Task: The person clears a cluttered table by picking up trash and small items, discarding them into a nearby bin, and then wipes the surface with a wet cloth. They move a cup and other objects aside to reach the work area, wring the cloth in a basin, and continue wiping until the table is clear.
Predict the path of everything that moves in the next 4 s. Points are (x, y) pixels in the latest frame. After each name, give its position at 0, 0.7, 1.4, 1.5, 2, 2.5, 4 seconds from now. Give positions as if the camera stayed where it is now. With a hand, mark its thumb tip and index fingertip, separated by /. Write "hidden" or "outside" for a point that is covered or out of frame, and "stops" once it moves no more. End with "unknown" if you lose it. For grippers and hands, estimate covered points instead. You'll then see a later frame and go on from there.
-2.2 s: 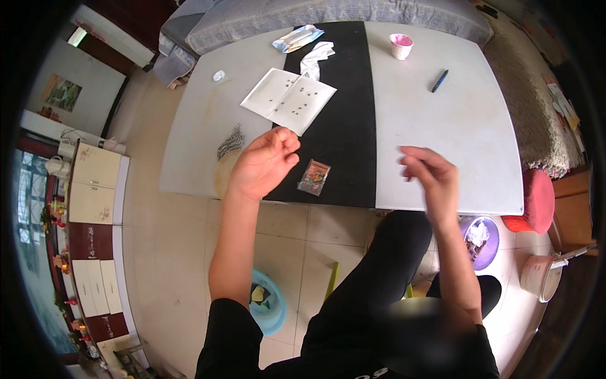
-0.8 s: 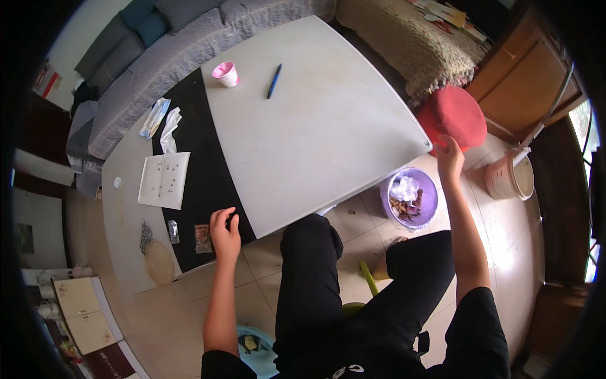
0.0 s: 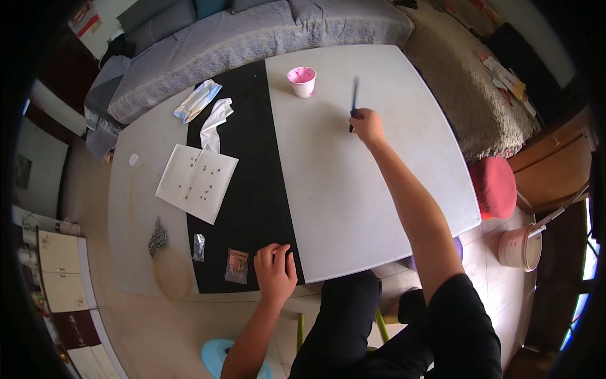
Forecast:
blue pen: (354, 102) (321, 237) (301, 264) (269, 249) (179, 236) (176, 230) (176, 230)
round translucent yellowish lid: (171, 273) (171, 273) (171, 273) (171, 273) (171, 273) (178, 264) (144, 267)
left hand: (290, 255)/(288, 247) (328, 279)/(309, 260) (303, 294)/(297, 276) (268, 281)/(262, 268) (194, 246)/(189, 247) (171, 285)/(165, 283) (150, 235)/(144, 232)
right hand: (350, 122)/(353, 117) (323, 268)/(329, 255) (306, 241)/(308, 207) (309, 242)/(312, 207) (349, 255)/(346, 243) (365, 251)/(361, 243) (370, 251)/(366, 244)

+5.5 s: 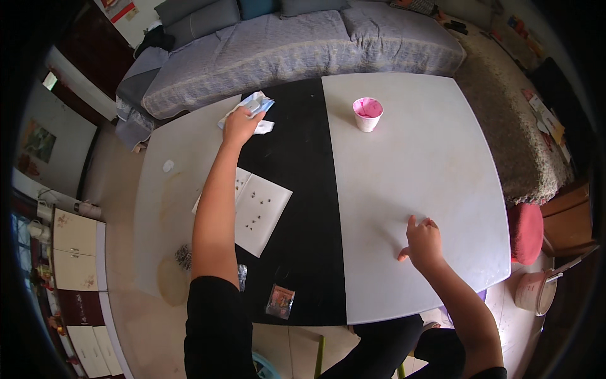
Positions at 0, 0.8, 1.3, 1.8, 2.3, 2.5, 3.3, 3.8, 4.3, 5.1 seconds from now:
pack of wet wipes: (252, 106) (313, 124) (356, 270) (354, 253) (358, 257) (354, 259) (333, 268) stops
crumpled white wipe: (261, 126) (303, 181) (357, 326) (254, 273) (247, 279) (251, 291) (253, 299) stops
small clear plastic bag: (241, 277) (241, 277) (241, 277) (241, 277) (241, 277) (241, 277) (240, 275) (225, 273) (266, 328) (261, 278)
left hand: (249, 116)/(245, 116) (289, 148)/(284, 141) (353, 286)/(346, 282) (241, 279)/(240, 255) (248, 284)/(250, 279) (256, 296)/(257, 293) (240, 285)/(240, 275) (228, 278)/(229, 275) (269, 333)/(272, 318) (253, 283)/(251, 271)
right hand: (400, 261)/(414, 218) (402, 257)/(411, 242) (401, 250)/(411, 228) (368, 265)/(382, 268) (379, 251)/(383, 247) (376, 252)/(379, 247) (292, 264)/(291, 258) (281, 278)/(281, 272) (285, 339)/(282, 330) (433, 311)/(434, 305)

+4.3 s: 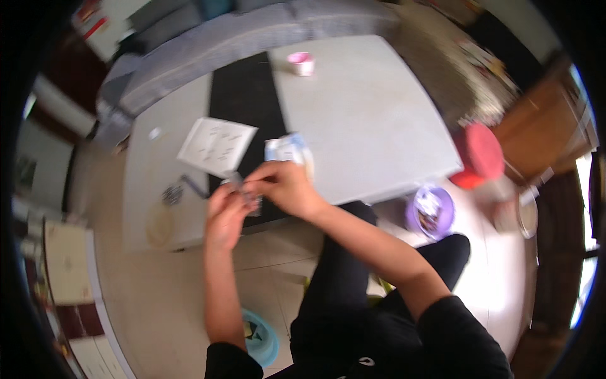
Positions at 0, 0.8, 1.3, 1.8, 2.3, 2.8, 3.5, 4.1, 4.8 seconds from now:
small clear plastic bag: (237, 184) (237, 191) (258, 186) (263, 185) stops
gray and yellow cleaning cloth: (251, 331) (251, 331) (251, 331) (251, 331) (251, 331) (259, 319) (259, 300) (266, 270) (247, 276)
left hand: (240, 196)/(242, 183) (232, 201)/(229, 191) (247, 199)/(243, 185) (216, 312)/(221, 317) (271, 333)/(263, 329) (264, 317)/(262, 318) (289, 296)/(269, 293) (283, 274)/(273, 268) (250, 280)/(251, 280)
right hand: (251, 189)/(249, 185) (392, 198)/(392, 193) (443, 208)/(447, 207) (435, 162)/(437, 167) (247, 233)/(241, 229) (250, 251)/(247, 251) (271, 255)/(268, 252) (265, 258)/(265, 257) (252, 271)/(255, 280)

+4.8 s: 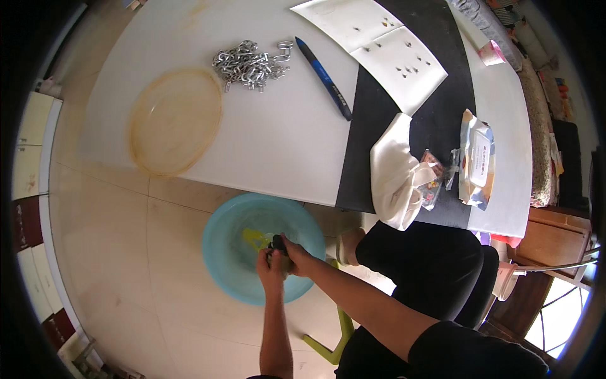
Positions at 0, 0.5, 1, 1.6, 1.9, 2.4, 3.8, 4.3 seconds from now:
gray and yellow cleaning cloth: (278, 250) (269, 241) (275, 228) (277, 268) (277, 266) (266, 244) (271, 278) (255, 266)
left hand: (274, 251)/(274, 250) (255, 234)/(261, 242) (258, 246)/(251, 243) (290, 265)/(288, 268) (259, 247)/(263, 254) (252, 247)/(243, 242) (275, 273)/(272, 262) (237, 254)/(247, 255)
right hand: (277, 237)/(272, 247) (270, 243)/(270, 246) (289, 239)/(292, 240) (261, 237)/(258, 242) (268, 241)/(263, 249) (288, 233)/(288, 228) (265, 248)/(258, 256) (254, 237)/(252, 247)

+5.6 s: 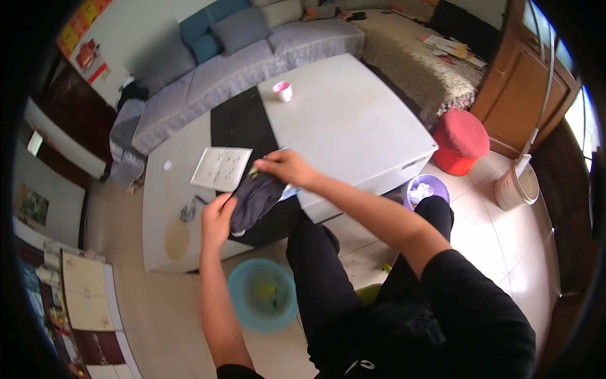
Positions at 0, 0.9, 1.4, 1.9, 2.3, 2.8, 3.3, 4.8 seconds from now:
gray and yellow cleaning cloth: (256, 199) (373, 134) (368, 136) (416, 156) (399, 130) (427, 140) (368, 168) (425, 145)
left hand: (238, 202)/(236, 197) (363, 103)/(360, 103) (334, 176)/(332, 162) (326, 184)/(325, 169) stops
right hand: (258, 167)/(266, 175) (405, 110)/(408, 116) (348, 136)/(363, 123) (398, 157)/(412, 144) (375, 120)/(387, 111) (414, 136)/(422, 127) (363, 177)/(359, 167) (415, 138)/(426, 131)

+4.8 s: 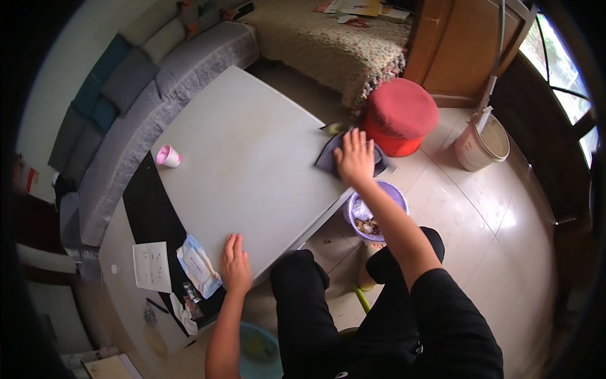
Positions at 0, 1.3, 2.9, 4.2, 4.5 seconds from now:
gray and yellow cleaning cloth: (350, 154) (284, 164) (334, 153) (360, 162) (364, 168)
left hand: (246, 254)/(239, 236) (246, 248)/(238, 231) (249, 209)/(249, 202) (244, 201)/(244, 193) (244, 199)/(244, 191)
right hand: (334, 152)/(348, 135) (271, 195)/(262, 179) (334, 158)/(337, 151) (352, 167)/(364, 163) (359, 162)/(366, 165)

